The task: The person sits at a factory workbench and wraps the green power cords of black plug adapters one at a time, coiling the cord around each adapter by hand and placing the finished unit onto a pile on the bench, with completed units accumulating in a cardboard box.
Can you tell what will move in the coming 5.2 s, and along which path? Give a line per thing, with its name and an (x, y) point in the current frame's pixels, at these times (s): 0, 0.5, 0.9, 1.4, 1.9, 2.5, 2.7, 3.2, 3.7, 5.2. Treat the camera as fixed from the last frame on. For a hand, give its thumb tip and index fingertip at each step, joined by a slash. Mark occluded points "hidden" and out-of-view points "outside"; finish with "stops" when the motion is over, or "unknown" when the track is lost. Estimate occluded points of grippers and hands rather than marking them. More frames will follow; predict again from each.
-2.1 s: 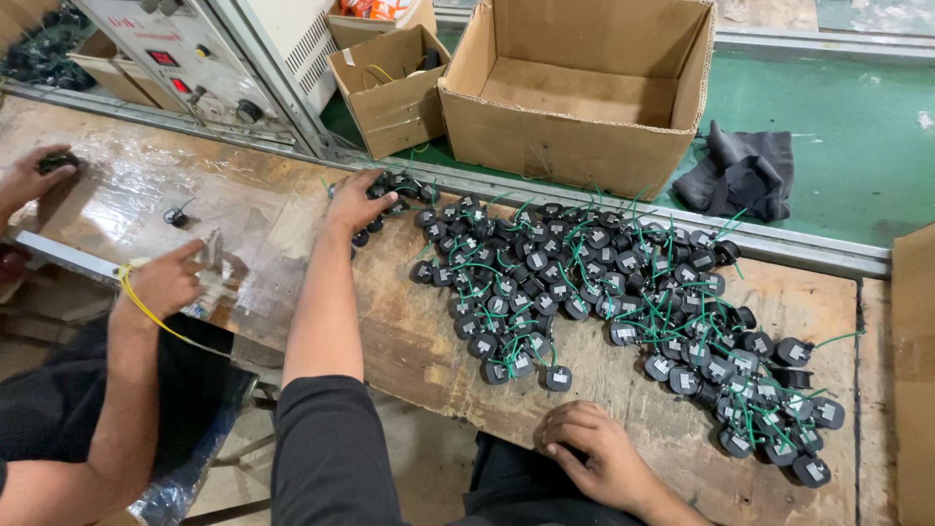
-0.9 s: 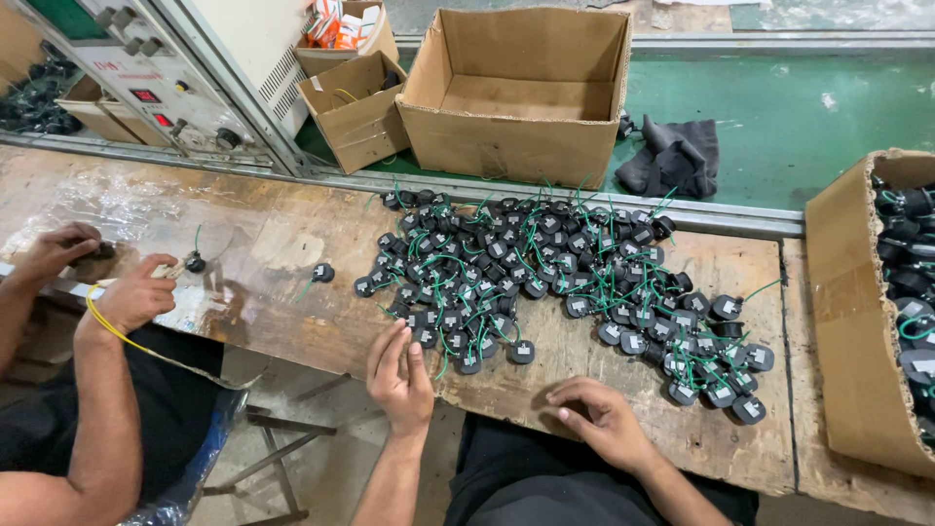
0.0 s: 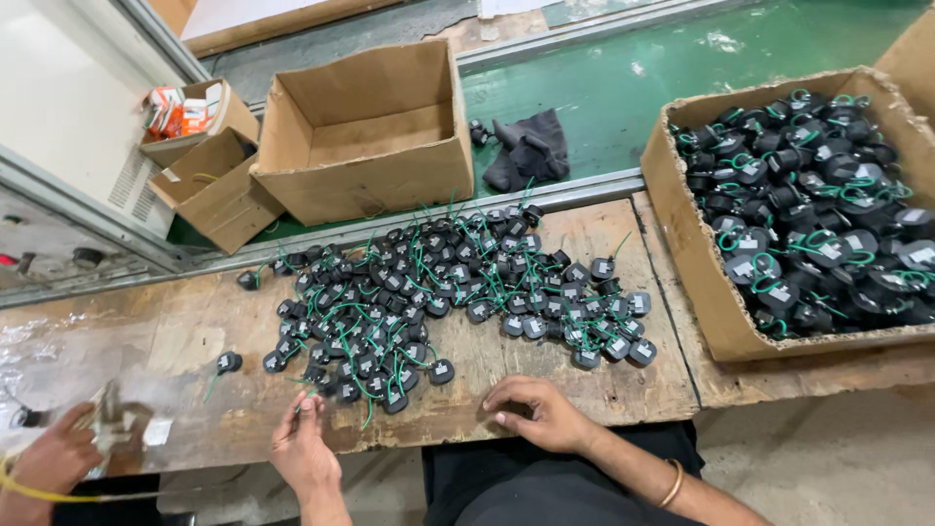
black plug adapter with green cord: hidden (452, 404) (506, 398) (505, 402) (501, 416) (514, 403) (511, 405) (515, 393) (506, 404) (525, 388)
left hand: (305, 397)/(300, 388) (436, 379)/(442, 370) (475, 386)/(480, 377) (481, 414)/(483, 399) (484, 411)/(481, 405) (382, 383)/(392, 364) (383, 395)/(389, 382) (412, 379)/(412, 369) (479, 396)/(484, 385) (395, 358)/(390, 346)
right hand: (500, 418)/(491, 411) (502, 416)/(500, 348) (495, 425)/(488, 379) (496, 412)/(495, 388) (498, 428)/(495, 404) (500, 413)/(487, 388) (499, 417)/(482, 395) (497, 406)/(491, 374) (503, 417)/(494, 396) (502, 401)/(496, 377)

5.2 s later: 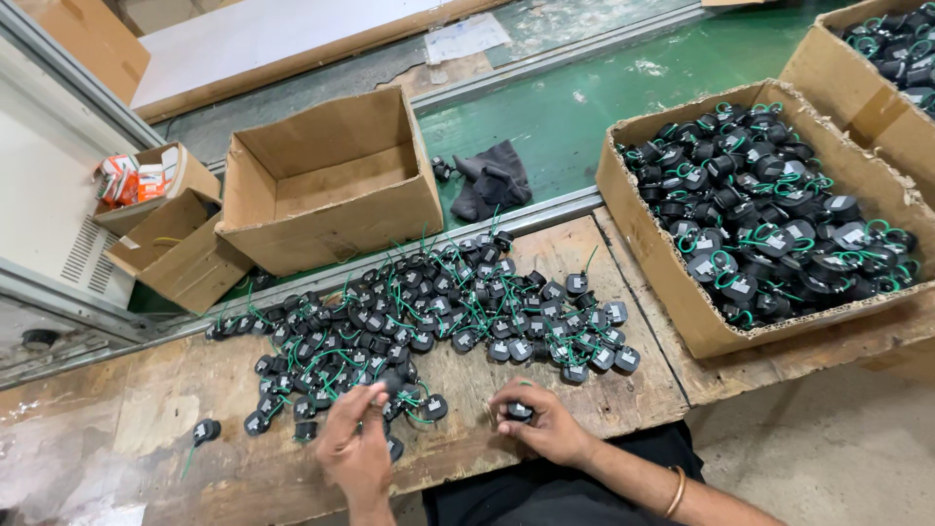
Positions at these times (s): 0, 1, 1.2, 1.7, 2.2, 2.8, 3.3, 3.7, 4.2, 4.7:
black plug adapter with green cord: (392, 383) (525, 438) (532, 433) (528, 440) (530, 438) (546, 415) (539, 416) (533, 427) (535, 426) (558, 395)
black plug adapter with green cord: hidden hidden hidden hidden hidden (471, 406) (516, 406) (510, 420) (513, 420) (535, 393)
left hand: (383, 400)/(376, 388) (507, 427)/(488, 418) (402, 369)/(387, 359) (406, 375)/(397, 359) (350, 365)/(344, 351) (464, 381)/(461, 378) (486, 417)/(494, 402) (513, 402)/(500, 384) (509, 408)/(490, 421) (345, 374)/(339, 366)
right hand: (496, 428)/(487, 404) (503, 457)/(506, 429) (502, 453)/(519, 430) (500, 461)/(515, 439) (502, 461)/(516, 438) (516, 433)/(504, 383) (504, 428)/(510, 394) (508, 432)/(510, 400) (512, 433)/(509, 403) (540, 411)/(523, 383)

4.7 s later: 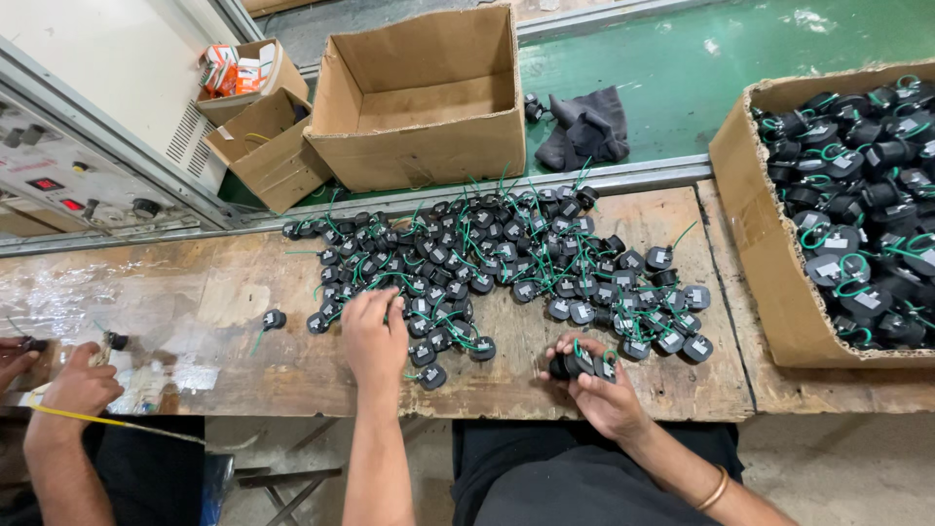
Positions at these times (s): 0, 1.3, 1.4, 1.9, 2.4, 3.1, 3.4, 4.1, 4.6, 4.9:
black plug adapter with green cord: (561, 367) (553, 394) (552, 396) (555, 377) (548, 392) (698, 335) hidden hidden hidden hidden
black plug adapter with green cord: (605, 368) (586, 394) (591, 382) (598, 368) (589, 381) (768, 349) (895, 94) (874, 89) (853, 85) (930, 76)
black plug adapter with green cord: (581, 361) (558, 387) (565, 375) (576, 352) (568, 364) (734, 335) (862, 81) hidden hidden hidden
left hand: (399, 300)/(395, 292) (392, 278)/(394, 268) (389, 281)/(390, 271) (545, 345)/(552, 337) (549, 374)/(538, 364) (536, 377)/(526, 355) (533, 369)/(529, 358) (530, 373)/(528, 367) stops
right hand: (582, 379)/(570, 348) (550, 412)/(537, 379) (562, 394)/(547, 362) (570, 372)/(559, 333) (561, 387)/(549, 352) (700, 363)/(700, 323) (834, 116)/(849, 72) (846, 108)/(838, 67) (820, 101)/(821, 64) (886, 94)/(904, 54)

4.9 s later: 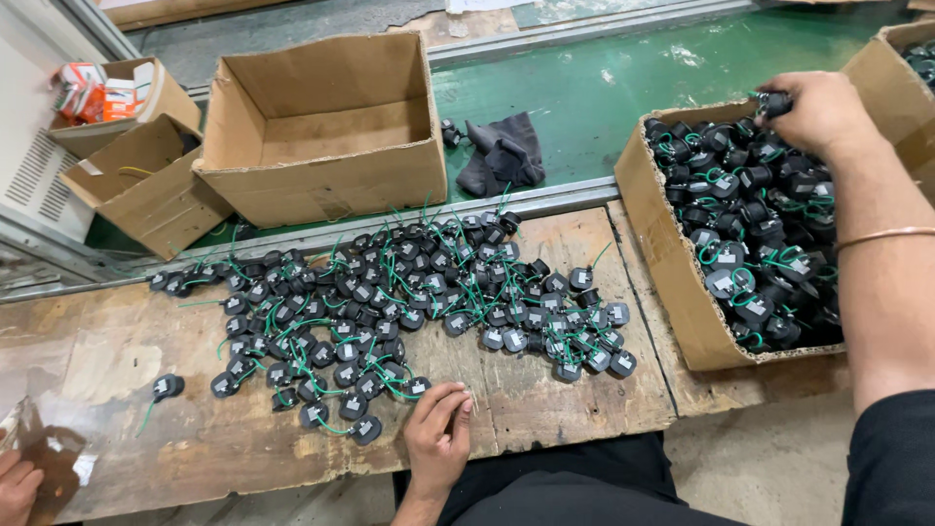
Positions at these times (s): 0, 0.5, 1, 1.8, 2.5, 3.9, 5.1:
black plug adapter with green cord: (365, 428) (365, 428) (365, 428) (365, 428) (454, 416) (486, 424) (492, 419)
left hand: (467, 401)/(463, 394) (466, 404)/(462, 397) (468, 400)/(464, 393) (355, 409)/(344, 391) (439, 400)/(437, 391) (482, 426)/(469, 418) (368, 412)/(315, 393)
right hand: (745, 118)/(754, 85) (808, 109)/(820, 102) (691, 273)/(687, 258) (477, 437)/(467, 426) (484, 431)/(473, 375) (481, 437)/(478, 416) (477, 431)/(463, 397)

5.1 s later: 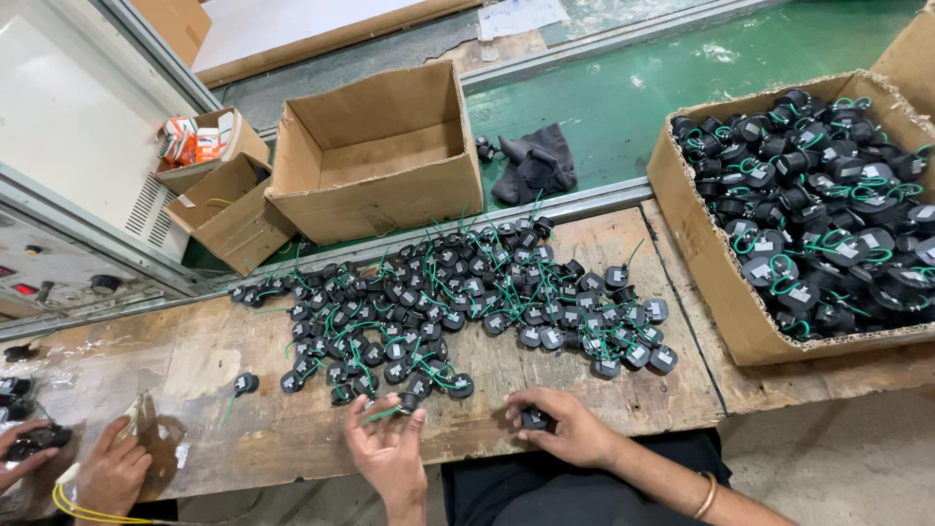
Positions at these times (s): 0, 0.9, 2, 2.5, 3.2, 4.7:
black plug adapter with green cord: (409, 400) (528, 432) (535, 441) (532, 449) (535, 432) (552, 434)
left hand: (417, 415)/(369, 396) (520, 416)/(503, 415) (514, 410)/(513, 396) (512, 436)/(520, 430) (517, 437)/(513, 424) (431, 384)/(413, 369)
right hand: (523, 436)/(508, 402) (525, 447)/(519, 417) (530, 472)/(516, 417) (530, 489)/(525, 447) (526, 463)/(524, 426) (521, 456)/(531, 431)

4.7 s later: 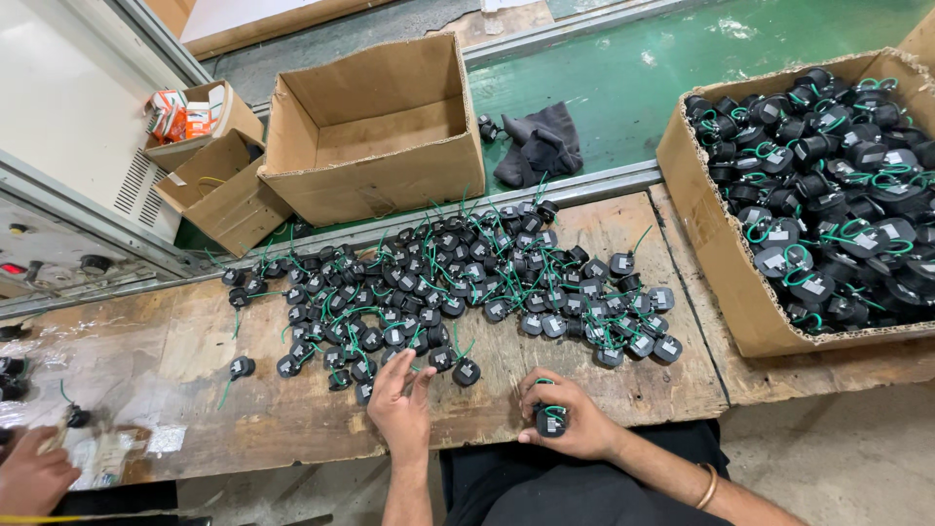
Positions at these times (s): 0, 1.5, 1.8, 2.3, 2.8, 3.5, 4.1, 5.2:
black plug adapter with green cord: hidden hidden hidden hidden hidden hidden (543, 390) (533, 414)
black plug adapter with green cord: (551, 421) (552, 420) (558, 420) (553, 423) (556, 416) (554, 428) (582, 377) (578, 401)
black plug adapter with green cord: hidden (529, 405) (529, 415) (530, 420) (529, 409) (525, 423) (558, 366) (552, 393)
left hand: (429, 368)/(411, 353) (527, 411)/(511, 403) (497, 405)/(482, 395) (535, 405)/(518, 396) (510, 411)/(512, 400) (458, 380)/(445, 380) (454, 376)/(444, 356) (531, 395)/(513, 395)
right hand: (519, 441)/(530, 417) (524, 427)/(523, 395) (528, 433)/(522, 401) (528, 432)/(523, 401) (529, 432)/(525, 394) (527, 442)/(519, 412) (561, 387)/(547, 357) (538, 417)/(531, 387)

